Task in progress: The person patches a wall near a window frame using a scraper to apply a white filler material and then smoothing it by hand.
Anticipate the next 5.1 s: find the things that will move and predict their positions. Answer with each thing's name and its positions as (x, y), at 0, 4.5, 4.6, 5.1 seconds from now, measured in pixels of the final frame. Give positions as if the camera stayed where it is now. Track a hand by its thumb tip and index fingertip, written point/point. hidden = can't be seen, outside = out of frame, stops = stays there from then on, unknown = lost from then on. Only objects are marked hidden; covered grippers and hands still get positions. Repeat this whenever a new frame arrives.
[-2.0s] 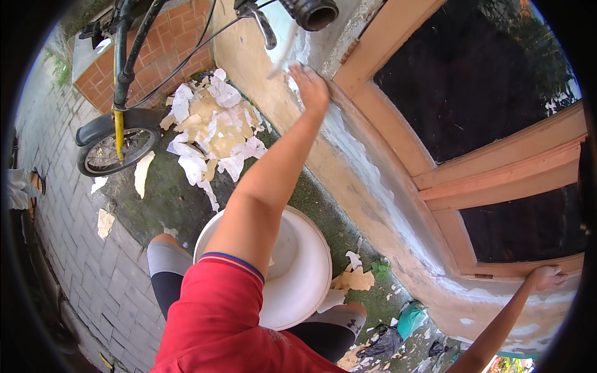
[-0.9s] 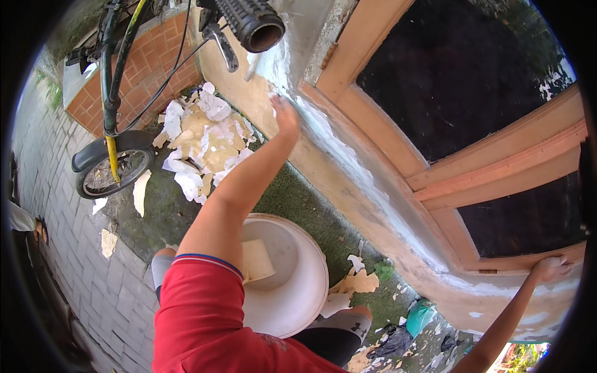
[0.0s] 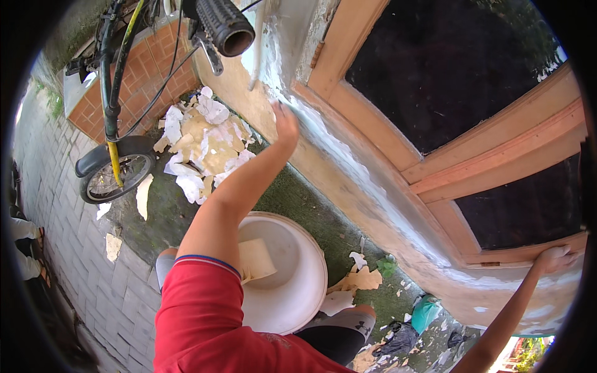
small sandpaper piece, reddish with white back: (276, 108) (428, 256) (427, 264) (448, 292)
left hand: (300, 106)/(293, 104) (433, 252)/(428, 247) (435, 259)/(429, 253) (491, 285)/(502, 282)

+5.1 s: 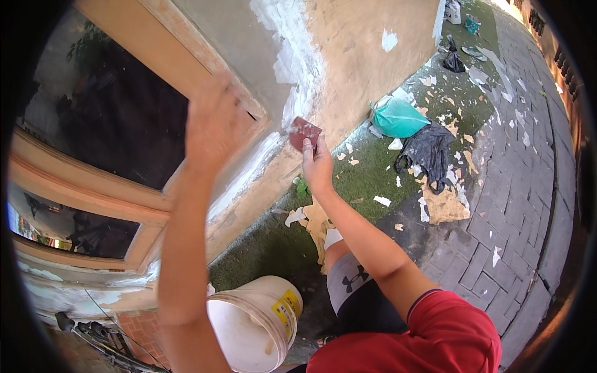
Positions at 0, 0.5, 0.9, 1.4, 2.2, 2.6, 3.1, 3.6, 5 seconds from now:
small sandpaper piece, reddish with white back: (305, 134) (293, 99) (295, 92) (313, 90) (324, 87) (324, 79) (308, 47) (295, 9) (319, 85)
left hand: (241, 108)/(236, 86) (224, 32)/outside (217, 33)/outside (216, 34)/outside (214, 33)/outside (214, 35)/outside (210, 41)/outside (208, 43)/outside (213, 38)/outside
right hand: (304, 142)/(305, 134) (279, 122)/(289, 99) (281, 112)/(289, 86) (298, 102)/(309, 83) (311, 98)/(320, 81) (312, 88)/(320, 71) (297, 71)/(307, 52) (287, 37)/(290, 15) (311, 99)/(320, 82)

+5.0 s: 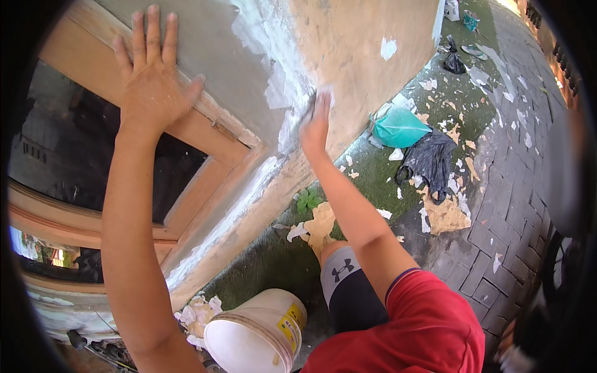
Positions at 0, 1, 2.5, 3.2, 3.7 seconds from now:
small sandpaper piece, reddish with white back: (324, 98) (331, 120) (319, 111) (274, 165) (321, 134)
left hand: (202, 62)/(183, 4) (193, 71)/(165, 9) (195, 65)/(171, 6) unknown
right hand: (315, 113)/(325, 95) (310, 136)/(324, 124) (306, 126)/(317, 112) (271, 174)/(282, 153) (305, 143)/(316, 131)

